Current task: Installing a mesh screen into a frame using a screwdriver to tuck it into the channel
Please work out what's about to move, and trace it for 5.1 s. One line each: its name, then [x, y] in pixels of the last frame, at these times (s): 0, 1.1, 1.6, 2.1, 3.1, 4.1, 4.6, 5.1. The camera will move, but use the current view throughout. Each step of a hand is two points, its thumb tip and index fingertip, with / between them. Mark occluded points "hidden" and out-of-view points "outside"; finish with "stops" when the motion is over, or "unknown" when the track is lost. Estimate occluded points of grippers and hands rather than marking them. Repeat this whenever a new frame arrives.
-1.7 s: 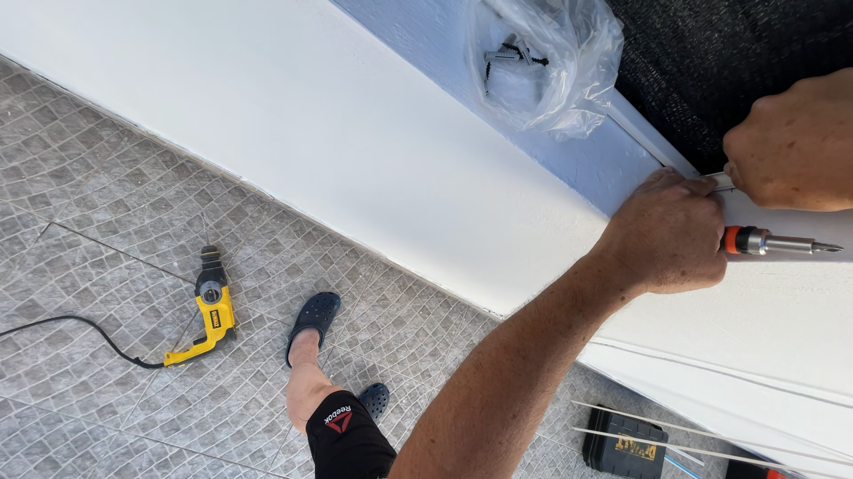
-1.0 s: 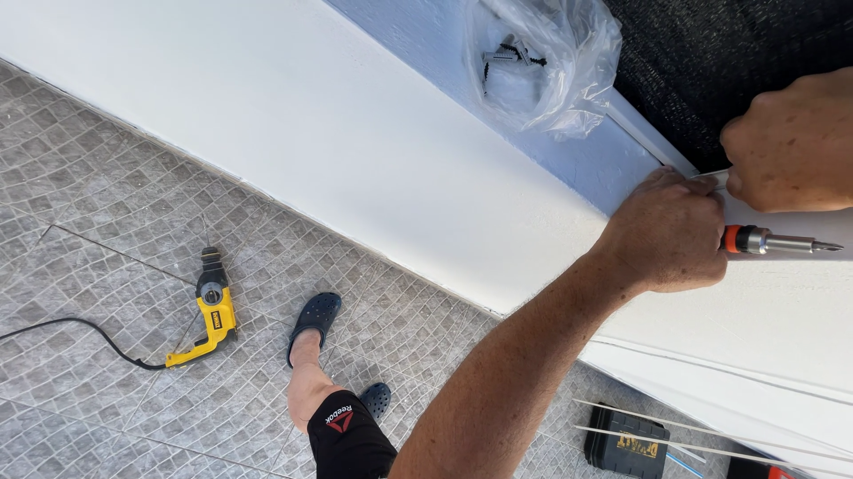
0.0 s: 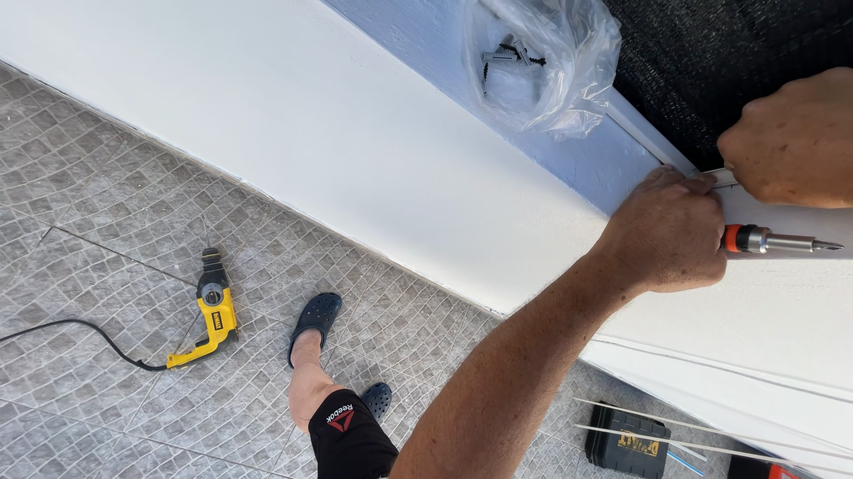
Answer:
orange and black screwdriver: [736, 238] [732, 222] [743, 252] [714, 374] [705, 264] [733, 224] [742, 228] [712, 222]
left hand: [697, 246]/[697, 241] [725, 227]/[714, 219] [808, 263]/[750, 292] [806, 265]/[775, 265] [769, 166]/[771, 171] [788, 164]/[776, 177] [766, 164]/[766, 174] [779, 166]/[775, 170]
right hand: [755, 164]/[760, 188] [742, 152]/[761, 156] [730, 323]/[766, 275] [725, 410]/[702, 364] [695, 243]/[712, 227] [726, 211]/[781, 191] [744, 211]/[777, 192] [713, 207]/[757, 191]

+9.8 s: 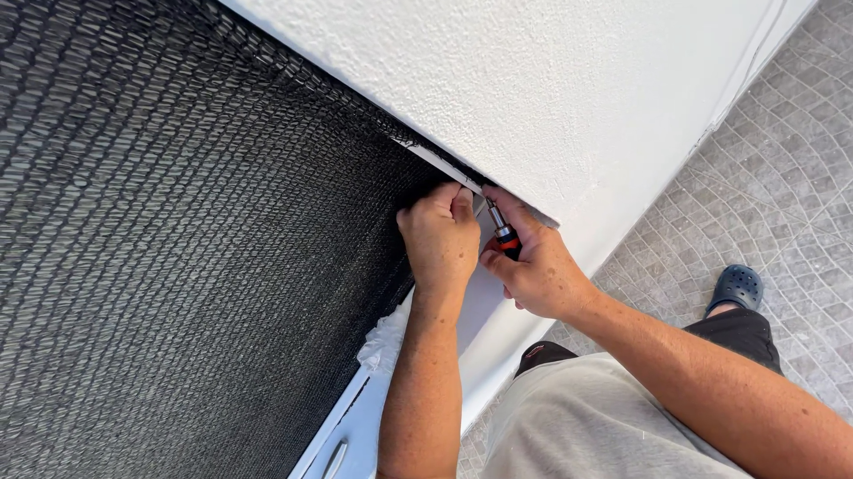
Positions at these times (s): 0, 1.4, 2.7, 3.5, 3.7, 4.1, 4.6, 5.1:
orange and black screwdriver: [509, 242] [479, 268] hidden hidden hidden hidden hidden hidden
left hand: [464, 196]/[465, 192] [456, 200]/[458, 191] [489, 201]/[482, 196] [475, 204]/[476, 198] [473, 204]/[477, 199] [485, 203]/[470, 185] [480, 197]/[460, 179] [481, 200]/[470, 188]
right hand: [490, 261]/[483, 191] [524, 283]/[439, 233] [425, 254]/[417, 256] [409, 246]/[417, 241] [404, 246]/[412, 239] [404, 237]/[403, 235] [413, 229]/[404, 223] [416, 243]/[404, 228]

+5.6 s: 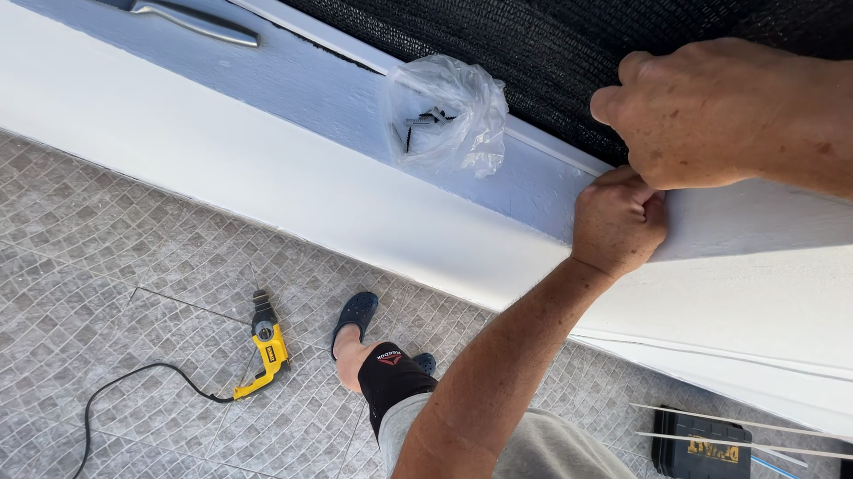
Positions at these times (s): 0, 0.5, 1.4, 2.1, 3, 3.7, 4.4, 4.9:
orange and black screwdriver: hidden hidden hidden hidden [687, 381] [573, 317] [556, 331] [575, 332]
left hand: [648, 198]/[653, 202] [648, 198]/[651, 202] [651, 194]/[650, 203] [645, 199]/[629, 211] [701, 174]/[718, 157] [713, 164]/[715, 171] [608, 204]/[625, 195] [611, 211]/[628, 198]
right hand: [646, 140]/[633, 129] [652, 141]/[637, 126] [647, 139]/[634, 126] [615, 166]/[617, 137] [672, 379]/[677, 358] [567, 326]/[570, 294] [550, 345]/[550, 311] [568, 345]/[567, 315]

